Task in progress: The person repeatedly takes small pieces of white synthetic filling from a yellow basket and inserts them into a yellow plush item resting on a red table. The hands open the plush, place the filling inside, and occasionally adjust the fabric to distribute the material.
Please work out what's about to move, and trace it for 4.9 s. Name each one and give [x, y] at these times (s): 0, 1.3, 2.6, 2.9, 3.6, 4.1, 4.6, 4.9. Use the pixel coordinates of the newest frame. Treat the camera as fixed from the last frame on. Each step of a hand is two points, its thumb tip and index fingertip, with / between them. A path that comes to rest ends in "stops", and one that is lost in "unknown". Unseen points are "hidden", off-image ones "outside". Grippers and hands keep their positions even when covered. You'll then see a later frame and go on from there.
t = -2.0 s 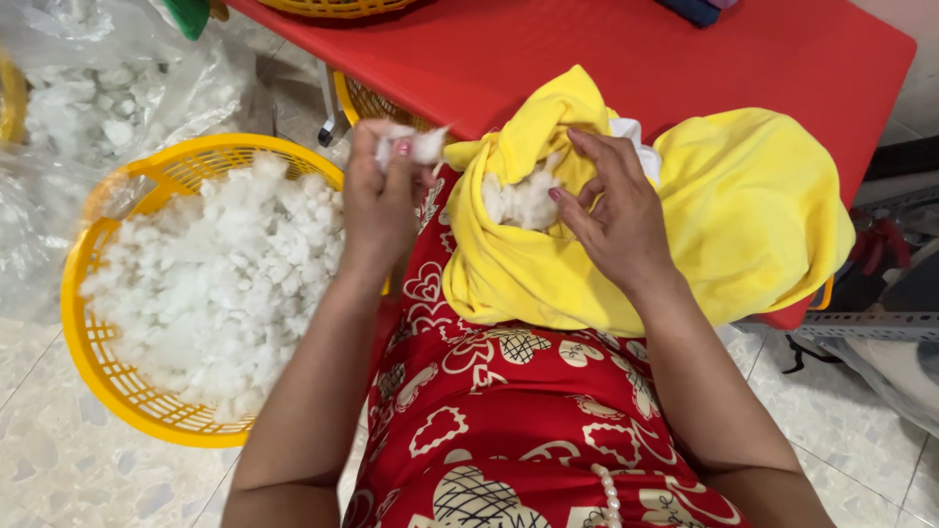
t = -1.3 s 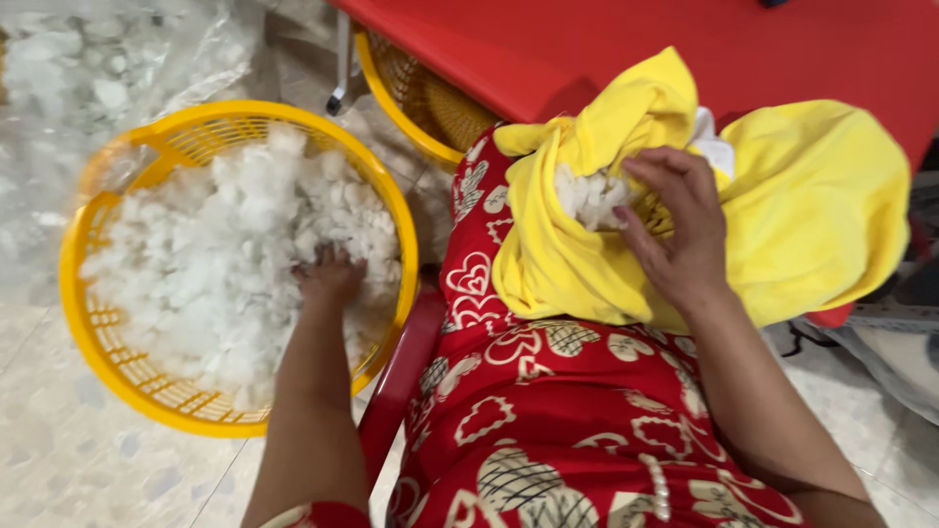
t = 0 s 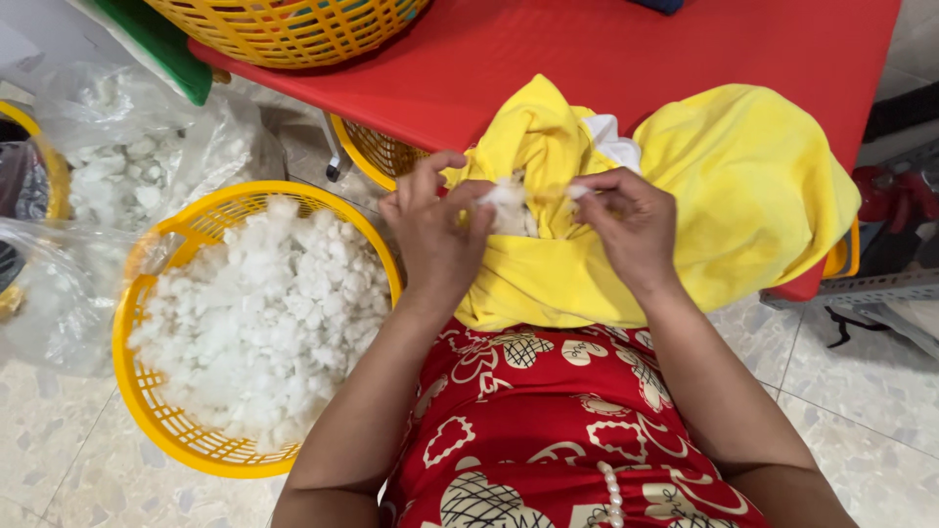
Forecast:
tuft of white filling: [521, 192] [551, 180] [426, 189] [331, 229] hidden hidden hidden hidden
tuft of white filling: hidden hidden hidden hidden hidden [507, 203] [538, 187] [526, 205]
left hand: [490, 210]/[486, 195] [543, 207]/[530, 149] [432, 187]/[448, 158] [325, 240]/[332, 213] [361, 295]/[337, 269] [494, 233]/[463, 183] [516, 233]/[494, 172] [518, 211]/[509, 198]
right hand: [579, 195]/[578, 185] [550, 198]/[558, 130] [531, 221]/[517, 146] [530, 220]/[511, 168] [546, 211]/[535, 181] [528, 211]/[526, 196] [556, 193]/[563, 186] [546, 204]/[552, 197]

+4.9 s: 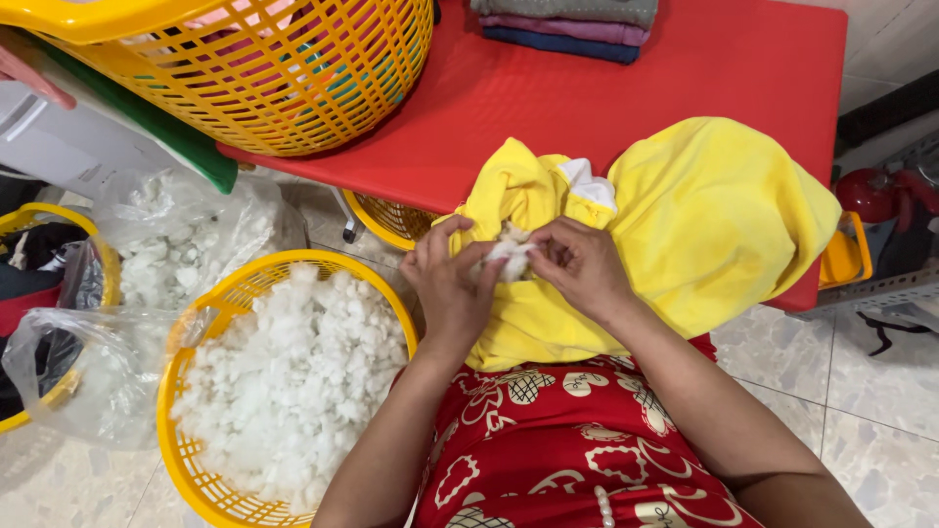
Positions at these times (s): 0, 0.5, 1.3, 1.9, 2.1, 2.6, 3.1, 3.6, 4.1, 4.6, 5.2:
tuft of white filling: [511, 255] [512, 248] [510, 241] [508, 246] [533, 236] [517, 248] [513, 252] [544, 240] [539, 252] [537, 242] [485, 267]
left hand: [503, 262]/[494, 251] [498, 260]/[494, 240] [469, 251]/[464, 234] [454, 249]/[449, 244] [465, 254]/[466, 238] [499, 258]/[490, 249] [519, 266]/[507, 235] [437, 242]/[432, 237] [374, 344]/[354, 321] [389, 259]/[379, 238] [493, 263]/[487, 236]
right hand: [530, 253]/[534, 245] [519, 274]/[514, 222] [528, 252]/[528, 230] [540, 235]/[534, 226] [554, 227]/[549, 214] [544, 239]/[540, 229] [526, 257]/[524, 235] [535, 248]/[539, 226] [529, 260]/[525, 234] [543, 249]/[545, 225] [506, 292]/[506, 222]

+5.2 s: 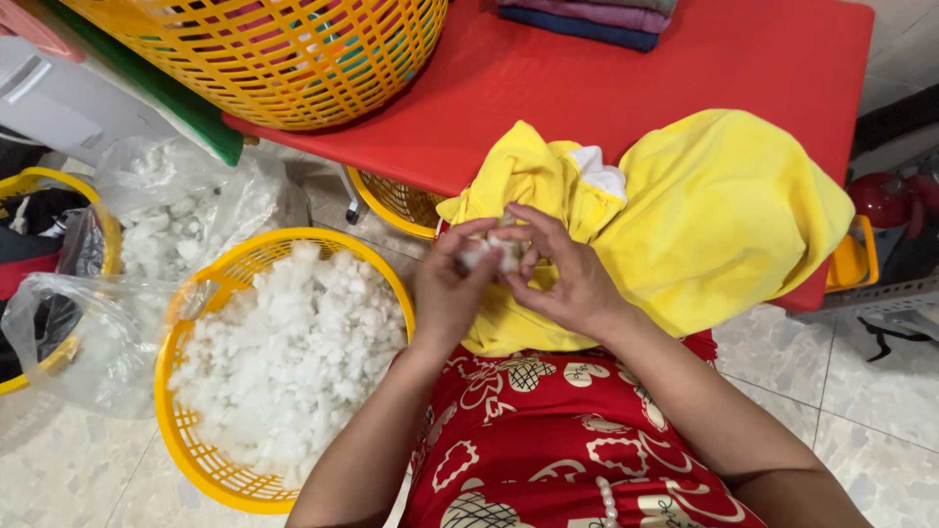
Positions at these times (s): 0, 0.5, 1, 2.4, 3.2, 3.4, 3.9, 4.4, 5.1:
tuft of white filling: [490, 254] [328, 296] hidden hidden hidden hidden hidden hidden hidden
tuft of white filling: hidden [479, 254] [501, 249] [511, 247] [553, 218] [524, 233] [514, 248] [512, 235] [510, 258]
left hand: [498, 250]/[493, 223] [336, 293]/[328, 281] [436, 256]/[416, 221] [501, 250]/[494, 248] [455, 237]/[445, 232] [508, 254]/[499, 219] [509, 251]/[504, 239] [465, 243]/[464, 237] [509, 250]/[502, 240]
right hand: [510, 279]/[514, 209] [494, 271]/[474, 248] [517, 242]/[514, 232] [511, 253]/[506, 235] [563, 216]/[559, 206] [537, 234]/[537, 223] [523, 250]/[523, 240] [561, 218]/[561, 213] [511, 275]/[507, 242]

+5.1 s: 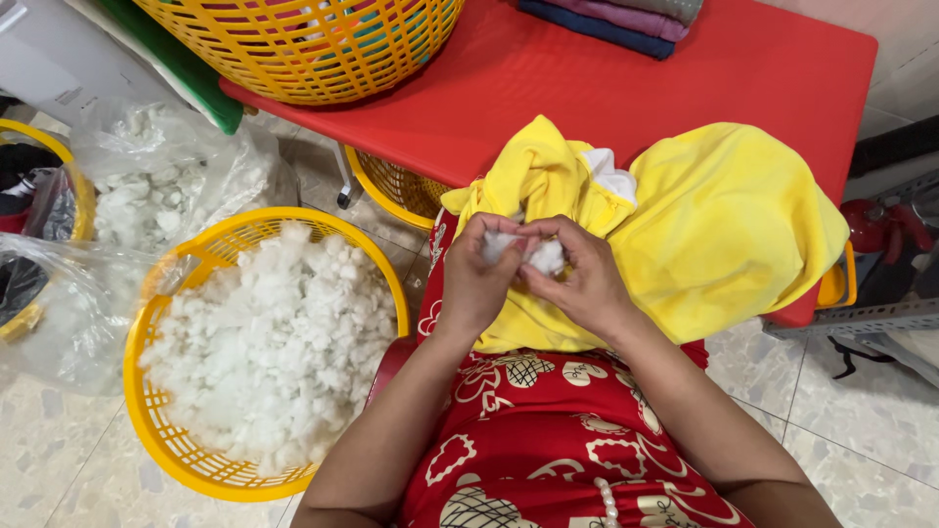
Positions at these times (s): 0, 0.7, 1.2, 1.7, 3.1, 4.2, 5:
tuft of white filling: [525, 251] [521, 242] [526, 239] [504, 244] hidden hidden hidden
left hand: [524, 243]/[517, 233] [519, 245]/[525, 229] [533, 249]/[532, 223] [514, 235]/[515, 228] [377, 303]/[351, 275] [388, 262]/[356, 224] [478, 272]/[469, 249]
right hand: [526, 267]/[525, 235] [541, 248]/[536, 218] [552, 247]/[565, 212] [533, 249]/[540, 241] [558, 242]/[548, 224] [529, 272]/[527, 255] [529, 260]/[518, 242]

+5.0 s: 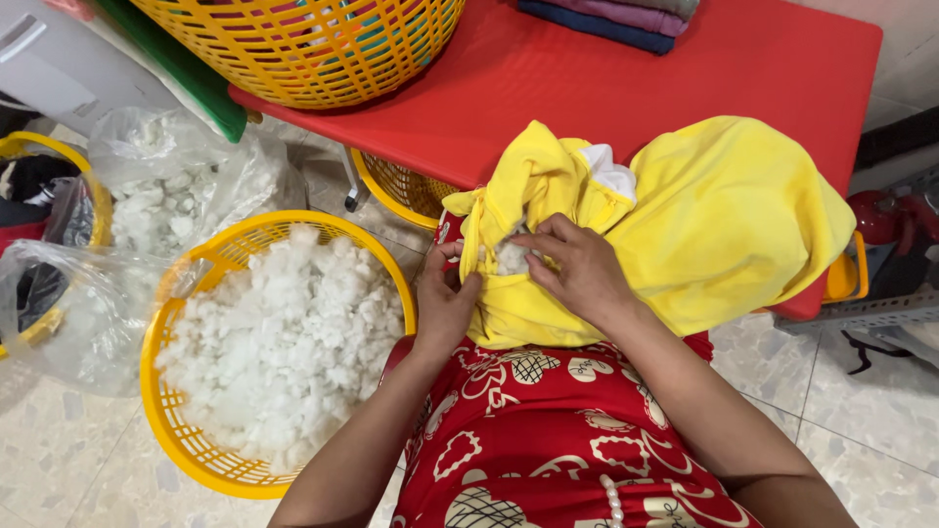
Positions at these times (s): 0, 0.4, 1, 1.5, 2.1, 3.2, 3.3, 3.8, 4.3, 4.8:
tuft of white filling: hidden hidden [517, 254] [512, 263] [510, 239] [536, 247] [531, 246] [535, 226] [527, 238] [516, 235]
left hand: [478, 274]/[468, 251] [474, 271]/[479, 249] [471, 266]/[484, 258] [472, 272]/[482, 255] [495, 219]/[485, 208] [521, 238]/[520, 236] [512, 235]/[512, 236] [512, 231]/[511, 213] [523, 239]/[520, 227] [513, 236]/[510, 225]
right hand: [528, 261]/[516, 243] [509, 272]/[499, 250] [512, 256]/[511, 245] [505, 273]/[501, 258] [513, 258]/[510, 212] [522, 256]/[531, 231] [524, 252]/[534, 241] [565, 232]/[569, 215] [545, 258]/[536, 213] [575, 315]/[566, 298]

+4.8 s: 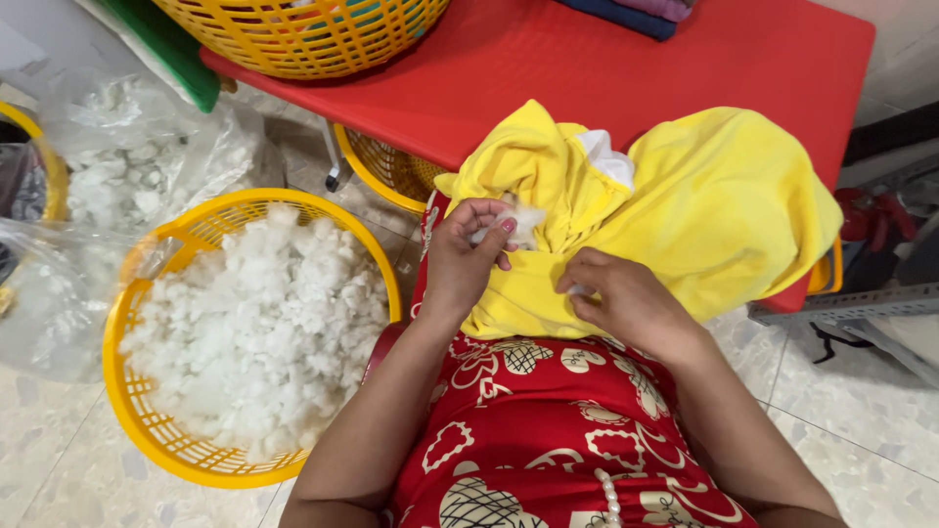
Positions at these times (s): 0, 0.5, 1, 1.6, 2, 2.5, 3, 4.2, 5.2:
yellow plush cover: [638, 220] [638, 220] [638, 220] [638, 220] [638, 220] [638, 220] [638, 220] [638, 220] [653, 237]
tuft of white filling: [514, 223] [520, 235] [516, 229] [534, 232] [355, 209] hidden hidden hidden hidden
tuft of white filling: hidden hidden hidden hidden [512, 228] [512, 228] [540, 218] [527, 217] [541, 221]
left hand: [511, 224]/[508, 212] [519, 234]/[516, 224] [496, 223]/[492, 215] [539, 232]/[544, 217] [372, 204]/[374, 189] [388, 308]/[374, 279] [378, 233]/[368, 213] [531, 246]/[515, 226] [521, 256]/[507, 248]
right hand: [571, 305]/[562, 288] [540, 248]/[535, 213] [549, 230]/[551, 222] [538, 238]/[540, 203] [535, 254]/[547, 197] [535, 251]/[521, 225] [561, 213]/[563, 205] [546, 215]/[550, 199] [548, 218]/[547, 204]

